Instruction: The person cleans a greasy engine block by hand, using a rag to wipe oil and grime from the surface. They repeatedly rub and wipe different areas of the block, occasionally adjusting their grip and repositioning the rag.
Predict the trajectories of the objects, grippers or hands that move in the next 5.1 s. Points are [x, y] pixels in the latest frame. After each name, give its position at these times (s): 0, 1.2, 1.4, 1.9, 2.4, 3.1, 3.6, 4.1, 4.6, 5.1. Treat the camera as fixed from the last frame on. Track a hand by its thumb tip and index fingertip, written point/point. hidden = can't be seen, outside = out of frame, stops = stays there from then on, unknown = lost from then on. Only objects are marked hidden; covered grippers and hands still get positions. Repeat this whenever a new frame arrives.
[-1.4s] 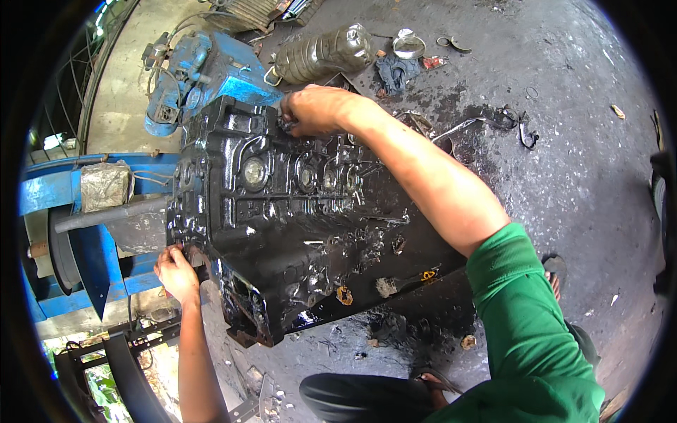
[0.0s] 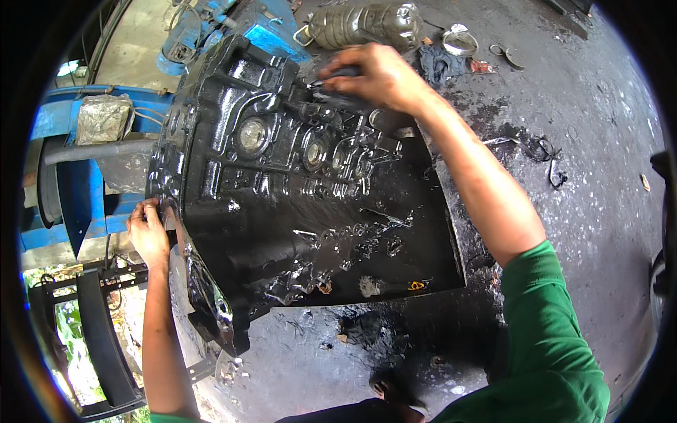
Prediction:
black engine block: [270, 190] [272, 174] [264, 171] [260, 170] [256, 168] [254, 173] [256, 173] [254, 171] stops
dark gray rag: [323, 85] [416, 230] [341, 161] [287, 141] [287, 129] [291, 135] [291, 175] [292, 148] [303, 142] [267, 116]
left hand: [148, 204]/[153, 203] [153, 192]/[155, 192] stops
right hand: [331, 89]/[327, 77] [407, 236]/[415, 232] [348, 189]/[354, 155] [292, 131]/[298, 128] [280, 140]/[295, 111] [287, 153]/[296, 125] [296, 182]/[303, 168] [285, 171]/[298, 160] [295, 169]/[303, 134] [262, 130]/[271, 92]

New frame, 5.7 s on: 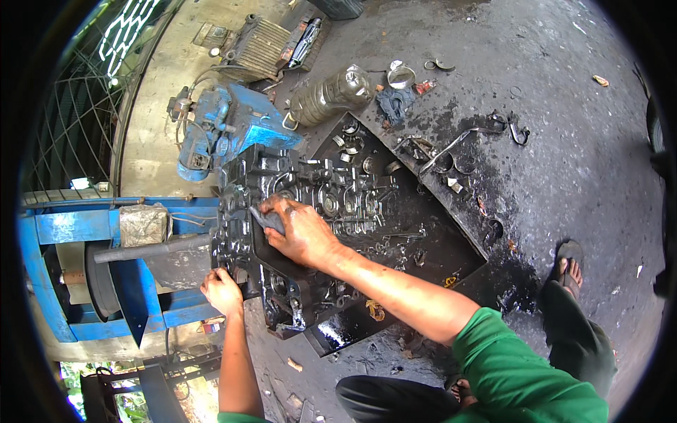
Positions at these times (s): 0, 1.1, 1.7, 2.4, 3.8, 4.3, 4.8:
black engine block: [296, 227] [289, 232] [295, 230] [300, 227] [267, 278] [281, 246] [277, 240]
dark gray rag: [268, 219] [265, 193] [276, 245] [359, 246] [237, 142] [313, 284] [274, 300]
left hand: [217, 270]/[217, 272] [221, 267]/[219, 269] [217, 267]/[215, 269] [212, 253]/[206, 254] [241, 337]/[264, 340] [197, 268]/[200, 268] [201, 257]/[217, 263]
right hand: [268, 237]/[264, 216] [263, 199]/[275, 198] [273, 254]/[276, 243] [358, 247]/[366, 232] [232, 122]/[236, 108] [311, 290]/[311, 272] [268, 322]/[267, 292]

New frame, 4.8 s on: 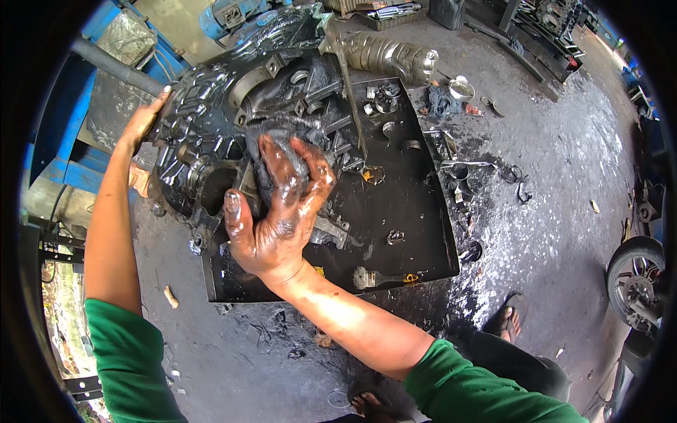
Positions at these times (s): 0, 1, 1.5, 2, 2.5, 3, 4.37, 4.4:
black engine block: [254, 132] [247, 153] [229, 165] [231, 163] [236, 166] [243, 168] [234, 162] [234, 163]
dark gray rag: [277, 159] [352, 89] [399, 221] [390, 246] stops
thin screwdriver: hidden hidden hidden hidden hidden [416, 240] [366, 148] [371, 148]
left hand: [168, 87]/[172, 113] [127, 177]/[143, 183] [125, 176]/[125, 187] [120, 172]/[123, 186] [120, 176]/[127, 188] [119, 174]/[128, 188] [126, 168]/[126, 186] [126, 168]/[126, 187]
right hand: [228, 194]/[270, 143] [326, 109]/[331, 84] [381, 208]/[383, 198] [432, 233]/[429, 219] [429, 228]/[422, 215] [422, 266]/[415, 256] [385, 140]/[373, 140] [383, 137]/[371, 139]

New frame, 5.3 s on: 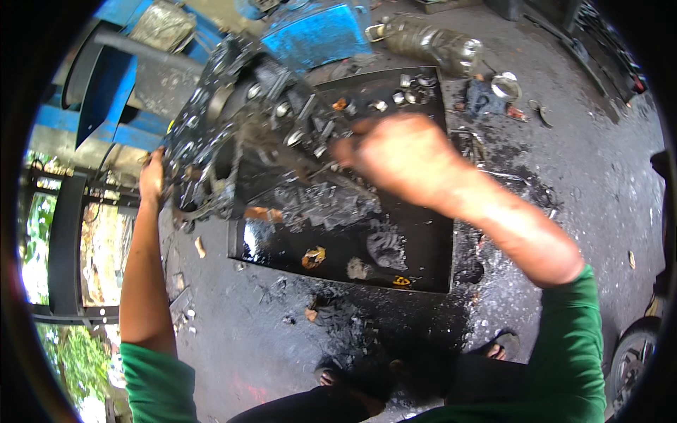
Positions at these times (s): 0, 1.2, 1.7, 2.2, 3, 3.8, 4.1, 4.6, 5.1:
thin screwdriver: [328, 166] [336, 166] [330, 170] [337, 170] [330, 169] [330, 163] [321, 166] [323, 167] [350, 146]
right hand: [365, 157]/[351, 149] [355, 166]/[360, 156] [352, 169]/[357, 157] [359, 169]/[361, 159] [350, 159]/[349, 148] [348, 154]/[344, 143] [346, 151]/[336, 143] [333, 159]/[323, 150] [363, 144]/[364, 127]

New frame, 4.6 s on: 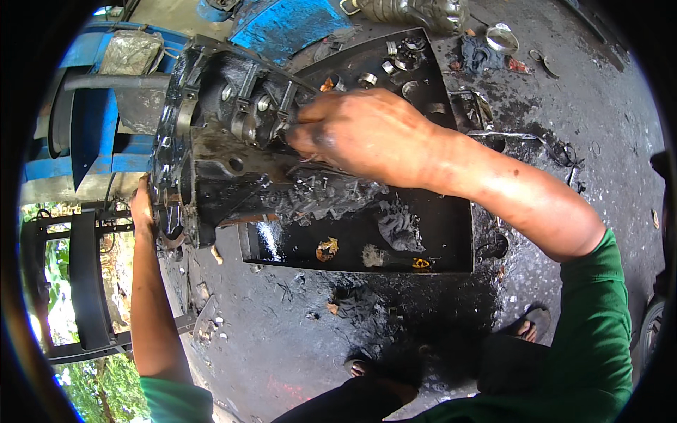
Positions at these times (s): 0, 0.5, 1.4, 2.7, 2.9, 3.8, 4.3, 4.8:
black engine block: [245, 146] [248, 144] [250, 145] [248, 140] [248, 139] [260, 148] [262, 142] [254, 152]
thin screwdriver: [304, 161] [328, 132] [318, 150] [309, 155] [319, 154] [443, 181] [442, 210] [346, 71]
left hand: [144, 174]/[155, 183] [145, 173]/[151, 184] [144, 174]/[152, 186] [146, 174]/[153, 189] [148, 174]/[151, 186] [151, 161]/[156, 177] [155, 157]/[172, 160] [149, 173]/[171, 180]
right hand: [313, 150]/[300, 141] [342, 126]/[342, 107] [330, 157]/[333, 141] [323, 156]/[327, 141] [327, 157]/[323, 148] [441, 191]/[444, 176] [443, 213]/[449, 206] [333, 100]/[320, 98]

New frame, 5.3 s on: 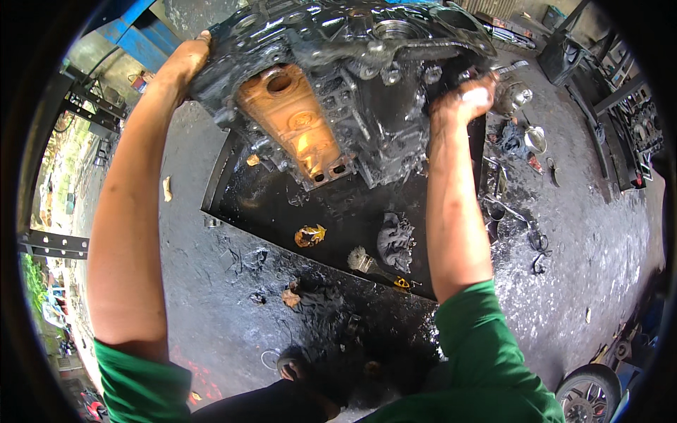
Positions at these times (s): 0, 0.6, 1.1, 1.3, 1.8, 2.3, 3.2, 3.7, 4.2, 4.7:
black engine block: [338, 79] [335, 76] [340, 79] [346, 78] [346, 98] [348, 89] [335, 88] [333, 88] [329, 84] [332, 78]
dark gray rag: [396, 241] [396, 241] [396, 241] [396, 241] [396, 241] [396, 241] [398, 241] [431, 260] stops
thin screwdriver: [502, 71] [437, 238] [385, 175] [399, 194] [392, 184] [406, 203] [450, 215] stops
paintbrush with yellow-tipped handle: [378, 270] [378, 270] [378, 270] [378, 270] [378, 270] [378, 270] [378, 270] [378, 270] [357, 232] [407, 167]
left hand: [210, 29]/[225, 51] [204, 34]/[193, 41] [211, 27]/[204, 47] [215, 27]/[202, 47] [218, 17]/[210, 40] [218, 21]/[205, 42] [221, 29]/[224, 56] [212, 31]/[212, 54] [211, 27]/[216, 53] [209, 32]/[208, 54]
right hand: [496, 72]/[475, 66] [427, 228]/[434, 228] [391, 179]/[386, 170] [406, 195]/[404, 184] [410, 184]/[411, 181] [422, 202]/[421, 197] [396, 260]/[402, 243] [384, 274]/[382, 251] [359, 242]/[361, 232] [408, 175]/[407, 162]

